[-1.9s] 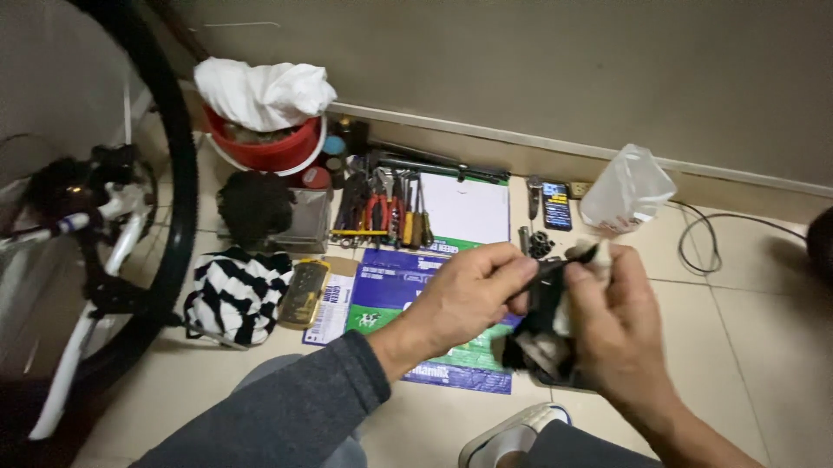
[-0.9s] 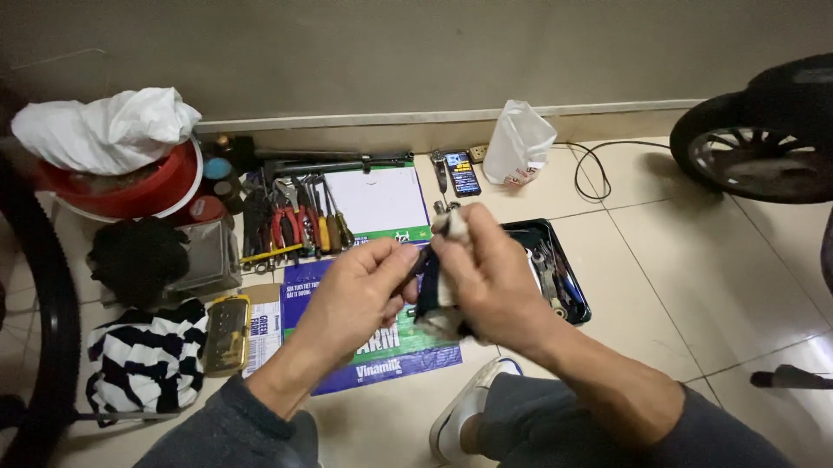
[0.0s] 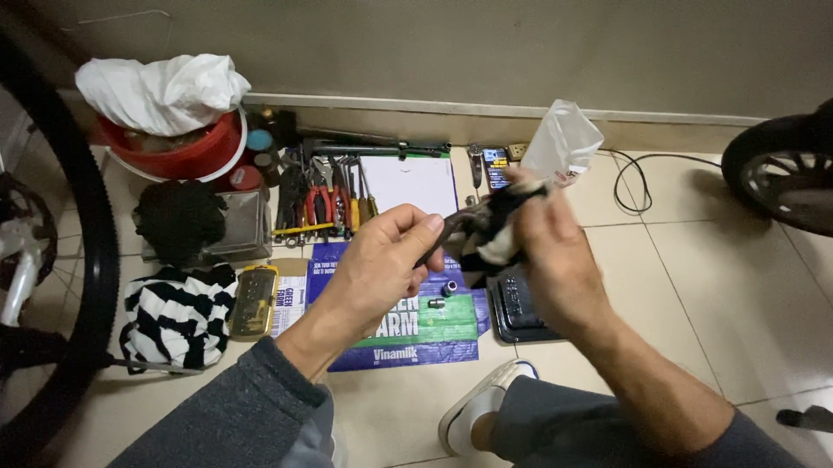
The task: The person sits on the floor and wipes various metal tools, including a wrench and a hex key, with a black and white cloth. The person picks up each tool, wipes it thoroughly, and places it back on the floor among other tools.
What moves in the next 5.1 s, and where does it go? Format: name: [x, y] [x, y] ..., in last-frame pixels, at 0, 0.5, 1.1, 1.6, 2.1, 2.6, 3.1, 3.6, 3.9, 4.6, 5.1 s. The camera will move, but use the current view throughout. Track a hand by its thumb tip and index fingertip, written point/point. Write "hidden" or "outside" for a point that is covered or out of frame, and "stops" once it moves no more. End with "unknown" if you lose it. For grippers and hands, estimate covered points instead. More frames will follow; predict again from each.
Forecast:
black and white wiping cloth: [498, 234] [486, 267] [491, 240] [466, 275] [504, 312] [505, 299] [496, 245] [505, 299] [488, 248] [487, 235] [495, 224]
L-shaped socket wrench: [449, 230] [464, 233] [460, 238] [446, 250] [471, 246] [475, 248] [468, 236] [473, 241] [461, 232] [462, 229] [447, 201]
left hand: [436, 215]/[442, 240] [448, 234]/[453, 250] [445, 238]/[450, 256] [450, 256]/[448, 256] [462, 244]/[461, 262] [473, 253]/[462, 272] [464, 230]/[465, 251] [467, 247]/[462, 260] [461, 239]/[465, 250] [466, 250]/[468, 250] [431, 207]/[436, 231]
right hand: [542, 201]/[518, 174] [516, 193]/[495, 199] [483, 202]/[464, 190] [457, 276]/[446, 239] [498, 229]/[479, 220] [500, 224]/[483, 225] [489, 251]/[489, 209] [495, 226]/[489, 214] [481, 259]/[480, 206] [503, 246]/[490, 211] [535, 209]/[538, 204]

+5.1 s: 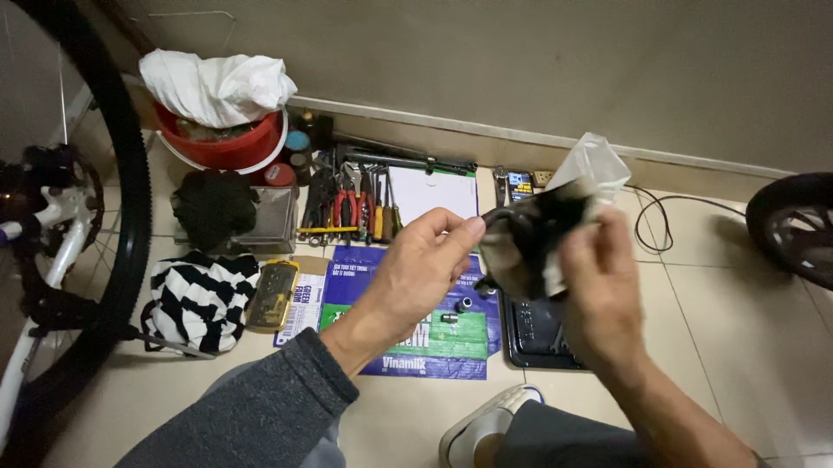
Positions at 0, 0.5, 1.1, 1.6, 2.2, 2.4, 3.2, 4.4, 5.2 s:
black and white wiping cloth: [534, 244] [525, 252] [509, 250] [520, 299] [509, 239] [510, 244] [548, 254] [542, 247] [525, 283]
L-shaped socket wrench: [492, 217] [496, 248] [485, 254] [494, 252] [509, 232] [511, 238] [507, 252] [511, 241] [478, 277]
left hand: [477, 221]/[476, 245] [486, 252]/[493, 270] [486, 266]/[489, 270] [484, 270]/[481, 271] [490, 240]/[507, 256] [494, 247]/[509, 269] [502, 246]/[522, 277] [507, 250]/[519, 271] [496, 304]/[484, 276]
right hand: [575, 233]/[578, 229] [524, 243]/[536, 230] [527, 251]/[514, 240] [526, 247]/[526, 235] [514, 229]/[504, 222] [510, 226]/[511, 207] [576, 221]/[550, 209] [546, 235]/[511, 215] [509, 285]/[494, 254]

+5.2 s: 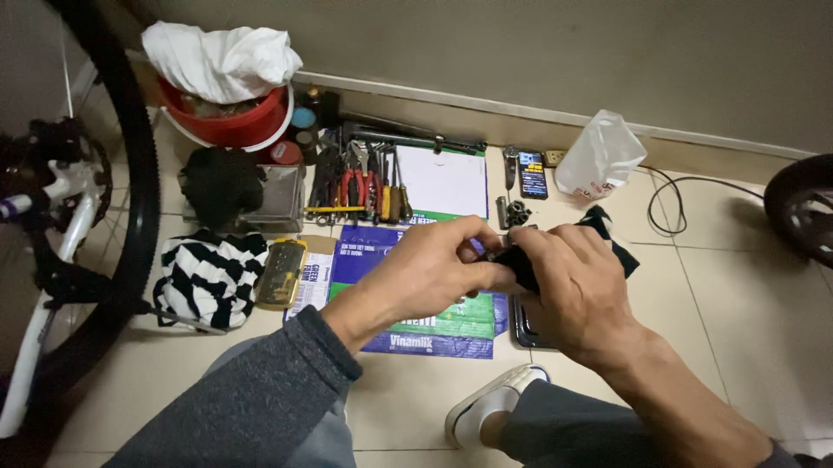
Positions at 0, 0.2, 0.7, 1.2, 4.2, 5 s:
black and white wiping cloth: [540, 260] [529, 267] [535, 308] [527, 264] [476, 156] [439, 231]
L-shaped socket wrench: [492, 254] [497, 259] [490, 257] [474, 236] [459, 145] [454, 143]
short dark metal rod: hidden hidden hidden [457, 253] [457, 253] [431, 241]
left hand: [510, 281]/[498, 253] [512, 283]/[500, 266] [468, 251]/[464, 254] [440, 223]/[450, 236] [356, 286]/[358, 294] [376, 249]/[380, 260]
right hand: [523, 262]/[510, 230] [528, 279]/[515, 233] [505, 294]/[491, 247] [514, 282]/[501, 246] [471, 160]/[477, 160] [433, 235]/[433, 234]

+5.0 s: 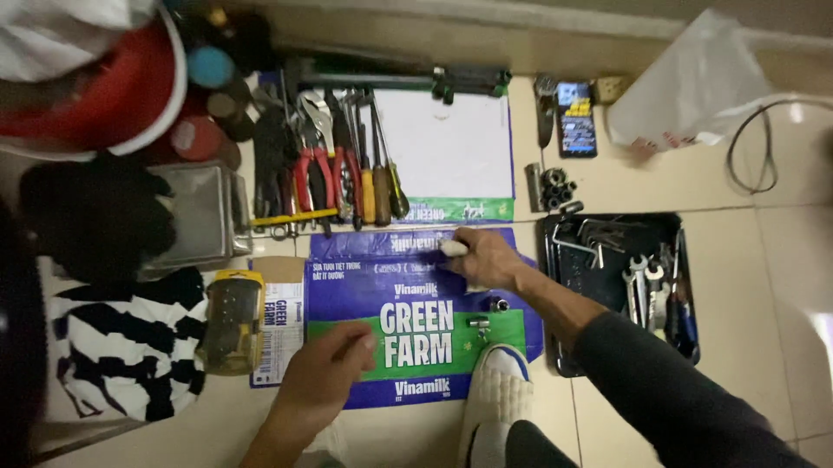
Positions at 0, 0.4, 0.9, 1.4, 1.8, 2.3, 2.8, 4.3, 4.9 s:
black and white wiping cloth: [456, 252] [509, 422] outside outside outside outside outside outside outside
short dark metal rod: [444, 265] [456, 349] outside outside outside outside hidden outside outside
left hand: [366, 335]/[374, 335] [471, 454]/[455, 372] unknown
right hand: [447, 262]/[446, 255] [445, 406]/[459, 371] unknown

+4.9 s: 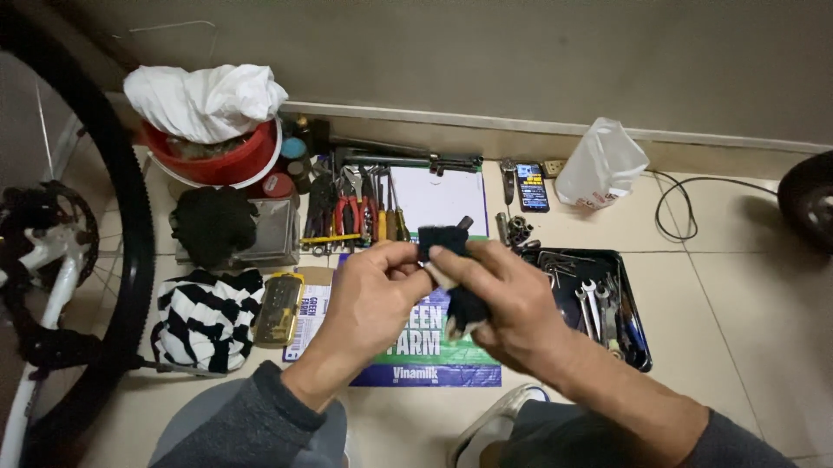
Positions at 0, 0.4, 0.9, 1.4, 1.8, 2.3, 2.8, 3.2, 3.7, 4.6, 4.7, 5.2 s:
black and white wiping cloth: [450, 273] [486, 259] [493, 258] [504, 240] [512, 230] [503, 226] [502, 255] [495, 276] [503, 287] [498, 277] stops
short dark metal rod: [449, 241] [435, 256] [437, 233] [456, 242] [458, 234] [467, 238] [461, 250] [457, 262] [465, 265] [452, 259] [450, 261] [457, 264]
left hand: [439, 277]/[438, 261] [428, 274]/[432, 255] [465, 240]/[459, 218] [459, 263]/[473, 248] [448, 252]/[457, 245] [450, 257]/[463, 242] [452, 261]/[462, 239] [440, 261]/[445, 271] [453, 266]/[453, 263] [446, 273]/[448, 253] [447, 273]/[449, 260] [442, 264]/[444, 292]
right hand: [463, 295]/[433, 253] [489, 250]/[469, 229] [473, 237]/[470, 224] [498, 264]/[478, 210] [492, 250]/[498, 197] [511, 233]/[491, 207] [485, 254]/[482, 221] [491, 253]/[484, 253] [482, 271]/[488, 263] [484, 249]/[485, 242] [483, 251]/[485, 241] [495, 266]/[493, 248]

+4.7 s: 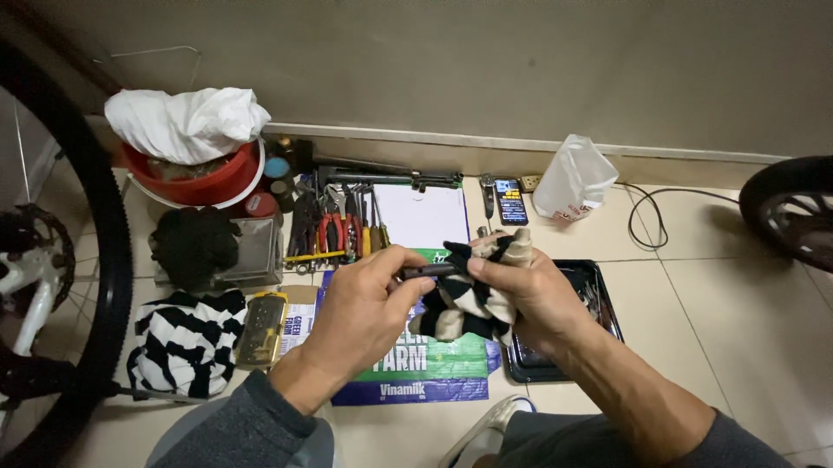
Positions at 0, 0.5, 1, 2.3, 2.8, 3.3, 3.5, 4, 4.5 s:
black and white wiping cloth: [478, 286] [475, 281] [467, 290] [495, 255] [460, 314] [467, 340] [460, 330] [476, 323] [487, 325]
short dark metal rod: [429, 270] [437, 274] [434, 276] [433, 270] [439, 287] [440, 293] [441, 295] [443, 302] [448, 300]
left hand: [427, 282]/[429, 270] [422, 274]/[425, 301] [414, 269]/[418, 290] [408, 270]/[409, 285] [429, 283]/[435, 296] [437, 314]/[421, 328] [431, 287]/[426, 329] [427, 287]/[422, 310] [438, 284]/[418, 310]
right hand: [461, 260]/[462, 251] [473, 274]/[470, 257] [458, 292]/[459, 269] [489, 274]/[505, 210] [481, 326]/[438, 263] [464, 351]/[442, 297] [483, 362]/[441, 283] [468, 322]/[461, 285] [475, 304]/[469, 274]

